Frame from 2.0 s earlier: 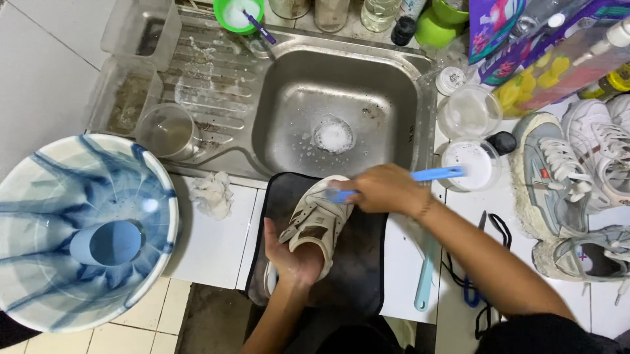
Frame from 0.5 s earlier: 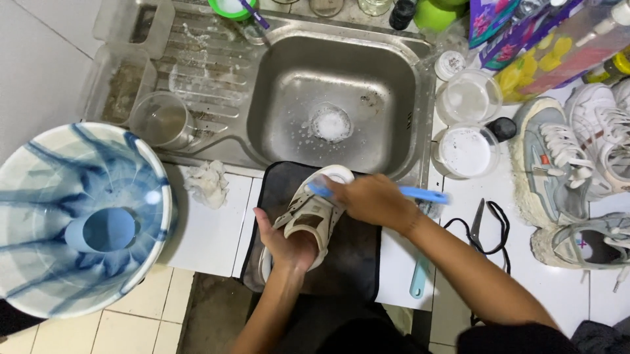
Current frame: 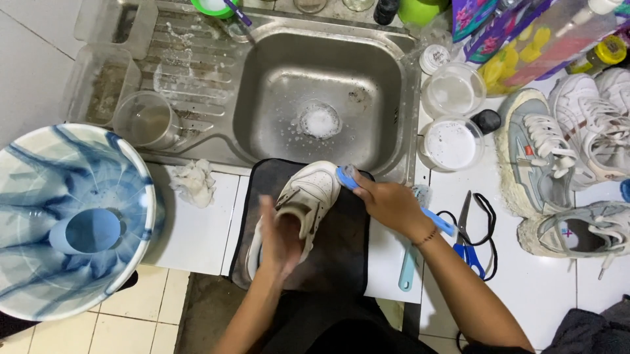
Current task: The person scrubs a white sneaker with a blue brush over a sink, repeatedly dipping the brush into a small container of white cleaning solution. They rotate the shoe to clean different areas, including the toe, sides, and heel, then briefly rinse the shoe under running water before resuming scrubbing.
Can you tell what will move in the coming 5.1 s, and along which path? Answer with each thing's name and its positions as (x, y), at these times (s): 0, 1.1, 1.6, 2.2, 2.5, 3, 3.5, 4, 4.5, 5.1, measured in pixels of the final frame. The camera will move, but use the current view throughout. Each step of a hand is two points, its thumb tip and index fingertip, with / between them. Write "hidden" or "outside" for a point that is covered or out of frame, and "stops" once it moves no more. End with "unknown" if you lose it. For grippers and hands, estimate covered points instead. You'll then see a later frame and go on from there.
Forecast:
white sneaker with brown stripes: (298, 214) (269, 210) (254, 203) (256, 204) (257, 206) (255, 210) (270, 211) (270, 210) (259, 213) (264, 210)
blue long-handled brush: (396, 202) (330, 211) (294, 235) (293, 242) (301, 222) (315, 163) (310, 164) (309, 169) (319, 187) (332, 201)
left hand: (261, 188)/(300, 197) (246, 194)/(257, 202) (211, 179)/(259, 186) (189, 180)/(262, 186) (189, 184)/(259, 189) (255, 225)/(262, 213) (269, 224)/(279, 213) (270, 231)/(275, 211) (197, 205)/(257, 194) (247, 203)/(264, 198)
right hand: (357, 191)/(352, 172) (298, 203)/(290, 181) (265, 243)/(249, 230) (254, 245)/(243, 223) (261, 223)/(264, 212) (273, 177)/(289, 184) (264, 179)/(284, 194) (260, 186)/(280, 197) (270, 182)/(284, 201) (289, 202)/(301, 214)

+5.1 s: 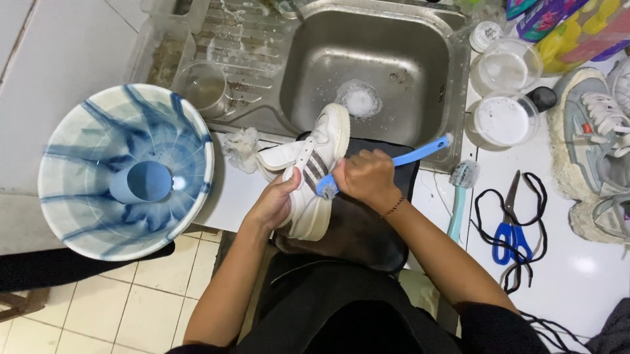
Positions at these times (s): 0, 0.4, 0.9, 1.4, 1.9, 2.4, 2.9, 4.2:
white sneaker with brown stripes: (314, 173) (321, 170) (337, 136) (339, 126) (350, 152) (345, 133) (352, 125) (338, 170)
blue long-handled brush: (384, 164) (388, 168) (475, 121) (470, 78) (488, 36) (482, 67) (420, 191) (549, 136)
left hand: (300, 163)/(314, 162) (306, 147)/(323, 151) (309, 109)/(328, 113) (320, 112)/(321, 100) (336, 116)/(352, 128) (318, 102)/(335, 111) (328, 86)/(355, 75) (337, 134)/(345, 140)
right hand: (341, 163)/(352, 177) (345, 167)/(356, 182) (418, 95)/(421, 124) (379, 99)/(396, 107) (377, 77)/(401, 91) (400, 74)/(409, 98) (391, 177)/(378, 141) (501, 92)/(511, 117)

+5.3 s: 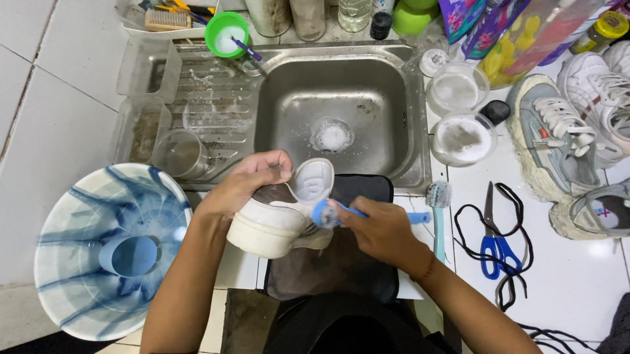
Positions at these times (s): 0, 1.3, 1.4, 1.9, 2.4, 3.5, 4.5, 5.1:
white sneaker with brown stripes: (282, 213) (277, 217) (282, 221) (286, 221) (278, 221) (331, 212) (323, 178) (311, 173)
blue long-handled brush: (372, 215) (346, 206) (350, 211) (334, 229) (339, 221) (399, 109) (370, 219) (361, 216)
left hand: (290, 175)/(290, 176) (277, 180)/(277, 189) (284, 183)/(284, 190) (296, 184)/(295, 194) (284, 182)/(286, 188) (321, 170)/(319, 168) (295, 143)/(292, 146) (284, 137)/(282, 143)
right hand: (346, 218)/(332, 210) (324, 211)/(315, 202) (330, 215)/(318, 203) (314, 236)/(293, 227) (321, 227)/(309, 218) (342, 144)/(379, 152) (336, 207)/(325, 181) (331, 206)/(325, 180)

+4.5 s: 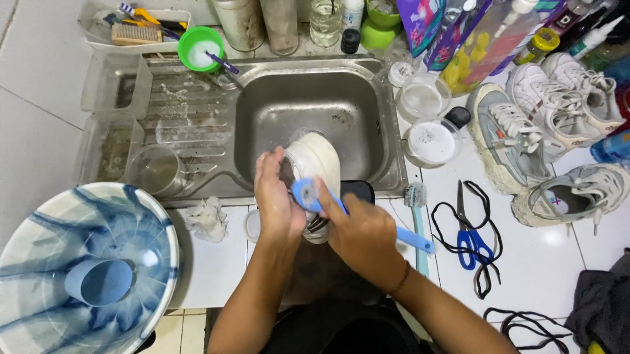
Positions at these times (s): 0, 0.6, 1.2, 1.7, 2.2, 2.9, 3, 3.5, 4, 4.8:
white sneaker with brown stripes: (311, 183) (301, 178) (274, 182) (296, 188) (320, 183) (336, 202) (331, 202) (311, 190) (283, 179) (287, 173)
blue long-handled brush: (362, 218) (351, 217) (344, 205) (344, 197) (380, 235) (431, 194) (415, 195) (379, 228) (324, 203) (319, 202)
left hand: (282, 150)/(278, 153) (273, 143)/(271, 150) (232, 154)/(240, 155) (272, 169)/(271, 174) (265, 172)/(297, 171) (291, 181)/(346, 149) (283, 182)/(339, 143) (243, 182)/(281, 162) (211, 164)/(245, 147) (237, 159)/(246, 161)
right hand: (328, 209)/(316, 184) (322, 209)/(315, 184) (307, 199)/(294, 175) (302, 180)/(290, 149) (340, 211)/(322, 180) (354, 191)/(343, 162) (347, 192)/(333, 152) (320, 218)/(321, 218) (279, 204)/(256, 170) (290, 200)/(274, 169)

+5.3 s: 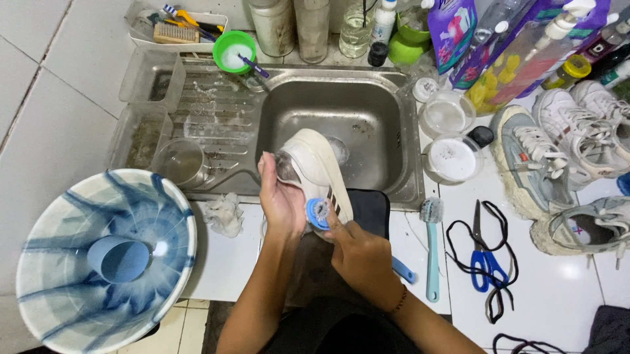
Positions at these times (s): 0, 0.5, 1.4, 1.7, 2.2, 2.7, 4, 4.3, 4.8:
blue long-handled brush: (360, 243) (361, 223) (362, 250) (360, 240) (358, 246) (359, 233) (355, 229) (347, 252) (357, 226)
left hand: (266, 156)/(277, 151) (261, 162)/(263, 165) (278, 160)/(260, 145) (310, 178)/(271, 177) (299, 186)/(284, 182) (285, 187)/(296, 171) (263, 198)/(311, 203) (263, 184)/(269, 161) (297, 184)/(315, 163)
right hand: (343, 242)/(325, 214) (330, 213)/(320, 186) (345, 242)/(344, 222) (343, 230)/(339, 219) (340, 241)/(335, 228) (338, 222)/(330, 204) (338, 226)/(321, 195) (331, 249)/(318, 222) (330, 213)/(327, 196)

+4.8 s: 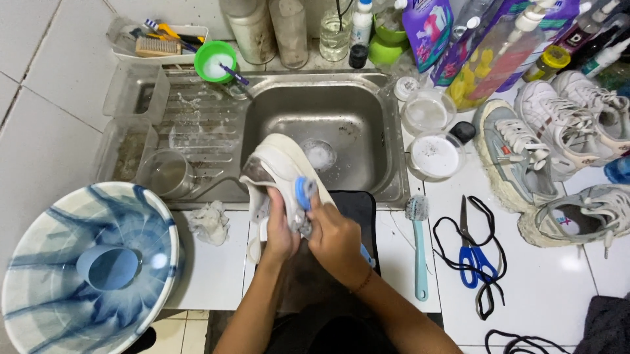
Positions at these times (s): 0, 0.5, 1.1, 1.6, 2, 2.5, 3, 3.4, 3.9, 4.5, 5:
white sneaker with brown stripes: (285, 184) (282, 189) (283, 187) (299, 187) (300, 193) (304, 189) (305, 187) (322, 201) (309, 243) stops
blue long-handled brush: (335, 226) (329, 230) (324, 219) (336, 230) (334, 226) (342, 259) (362, 241) (449, 164) (465, 123) (418, 165) (348, 188)
left hand: (273, 188)/(292, 166) (267, 193)/(283, 170) (271, 193)/(289, 172) (294, 204)/(294, 181) (299, 209)/(300, 181) (287, 195)/(318, 196) (310, 207)/(294, 171) (318, 203)/(314, 200) (310, 231)/(306, 217) (319, 235)/(315, 214) (320, 248)/(309, 212)
right hand: (308, 214)/(304, 198) (304, 225)/(302, 218) (294, 207)/(286, 179) (313, 221)/(299, 191) (304, 212)/(296, 184) (327, 259)/(310, 231) (339, 235)/(338, 238) (439, 173)/(442, 153) (427, 116)/(430, 116) (383, 146)/(388, 168) (318, 202)/(331, 209)

